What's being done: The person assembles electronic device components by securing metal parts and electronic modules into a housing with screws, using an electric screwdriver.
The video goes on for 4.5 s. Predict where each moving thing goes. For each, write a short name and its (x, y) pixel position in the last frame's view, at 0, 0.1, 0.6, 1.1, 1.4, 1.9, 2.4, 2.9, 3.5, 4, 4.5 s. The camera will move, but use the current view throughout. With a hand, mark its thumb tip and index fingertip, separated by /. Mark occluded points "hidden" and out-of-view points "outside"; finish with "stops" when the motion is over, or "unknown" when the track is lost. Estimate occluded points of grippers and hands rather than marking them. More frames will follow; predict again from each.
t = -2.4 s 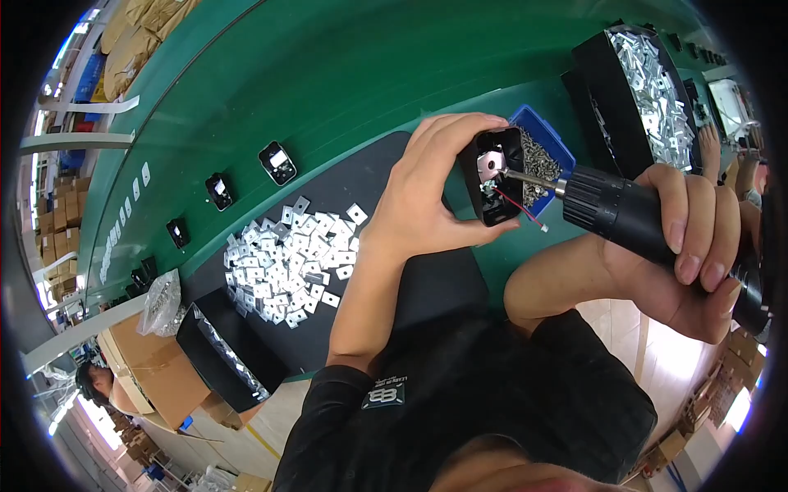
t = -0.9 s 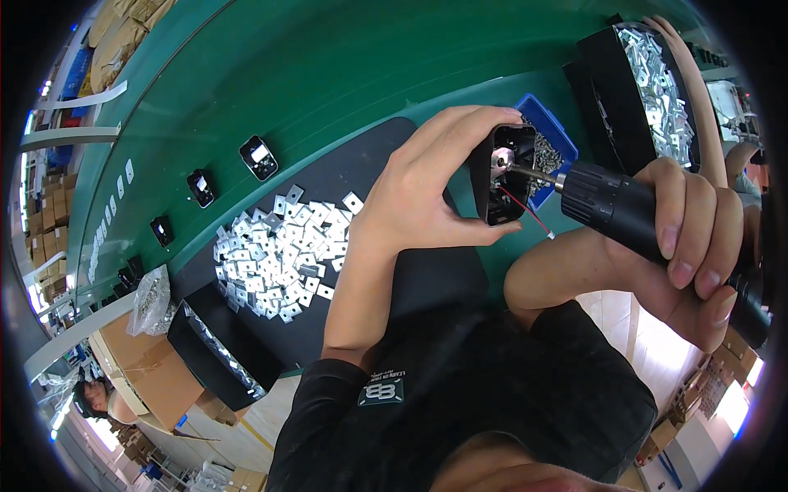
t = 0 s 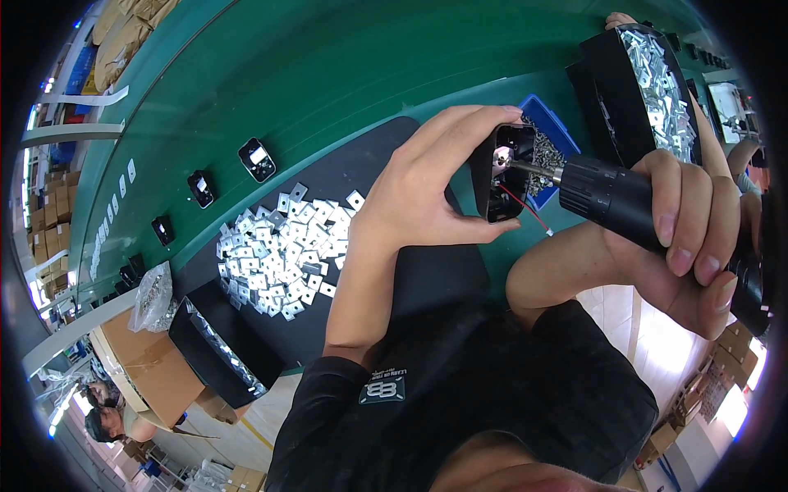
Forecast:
black electric screwdriver: (640, 212) (641, 211) (632, 223) (621, 215) (656, 240) (669, 233) (732, 235) (744, 241) (717, 223) (716, 242) (716, 239)
black plastic device housing: (504, 172) (503, 174) (498, 184) (497, 184) (419, 135) (331, 119) (305, 128) stops
right hand: (716, 314)/(755, 255) (713, 312)/(755, 252) (698, 339)/(733, 294) (694, 326)/(737, 276) (714, 349)/(739, 317) (716, 323)/(756, 270) (718, 260)/(752, 201) (724, 256)/(742, 194) (717, 229)/(734, 182) (721, 267)/(739, 215) (713, 260)/(735, 203)

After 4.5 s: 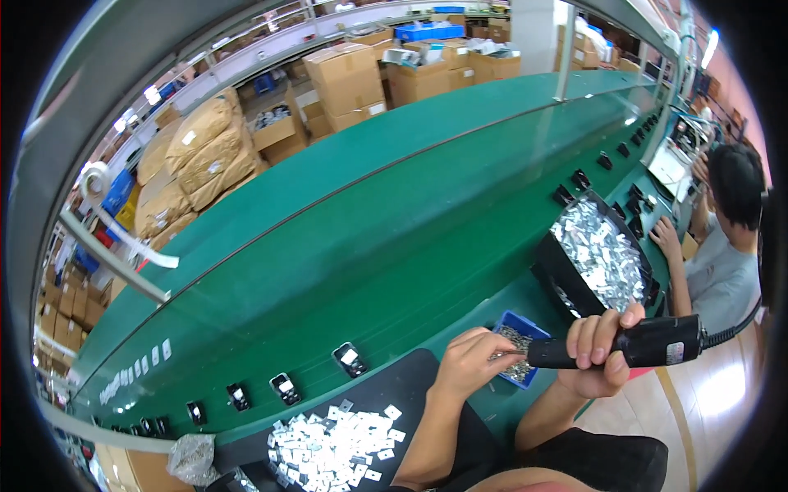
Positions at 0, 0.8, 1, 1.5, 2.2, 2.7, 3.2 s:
black electric screwdriver: (616, 347) (597, 347) (593, 349) (600, 334) (602, 338) (621, 316) (611, 319)
small silver screw: hidden (505, 348) (501, 351) (511, 334) (518, 335) hidden hidden
left hand: (515, 358)/(509, 349) (516, 348)/(509, 342) (513, 351)/(506, 345) (514, 340)/(512, 329) (514, 337)/(515, 331) (528, 337)/(524, 330) (524, 341)/(526, 322)
right hand: (614, 360)/(627, 314) (642, 373)/(650, 319) (640, 373)/(647, 321) (634, 344)/(639, 297) (652, 353)/(654, 305) (684, 316)/(671, 319) (659, 314)/(649, 284)

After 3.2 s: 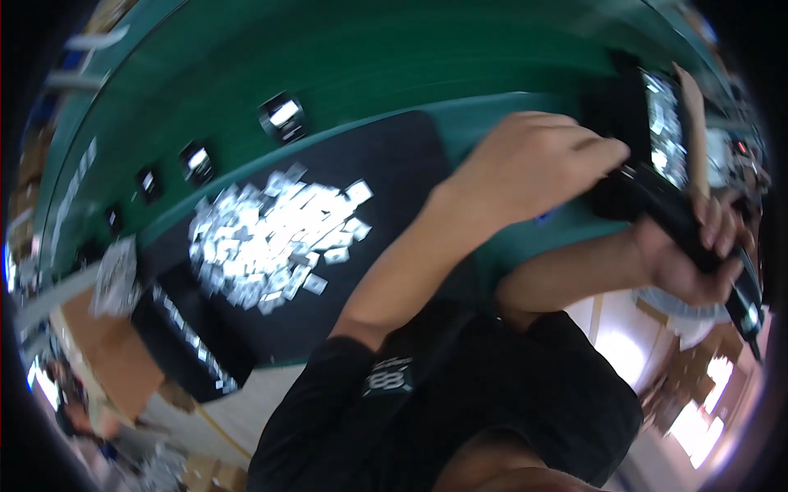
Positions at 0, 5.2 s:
left hand: (600, 175)/(619, 153) (268, 305)/(258, 302)

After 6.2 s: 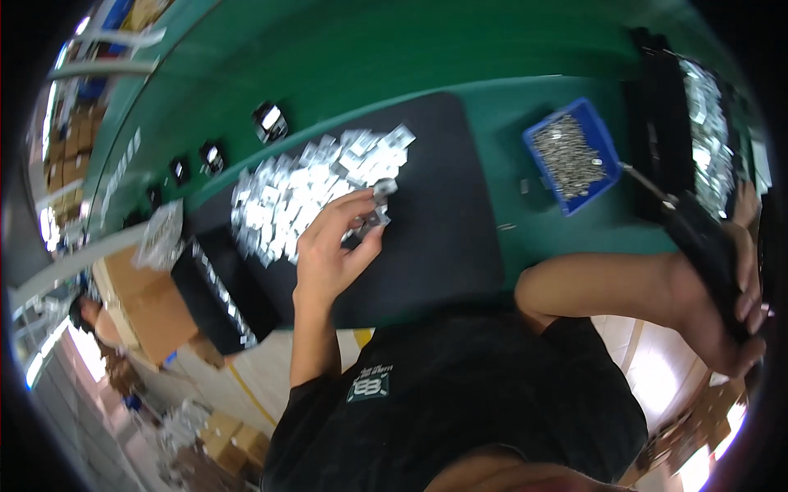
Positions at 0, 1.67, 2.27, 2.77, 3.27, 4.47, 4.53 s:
black electric screwdriver: (714, 258) hidden hidden (721, 256) (710, 262) (648, 166) (643, 184)
small square metal plate: (373, 218) hidden hidden hidden (559, 94) (358, 373) (341, 347)
small silver screw: (625, 167) hidden hidden (644, 178) (594, 164) hidden hidden
left hand: (378, 226)/(373, 205) (628, 368)/(629, 354) (645, 366)/(625, 316) (614, 372)/(648, 299) (543, 109)/(550, 82) (369, 355)/(410, 252) (363, 345)/(393, 242)

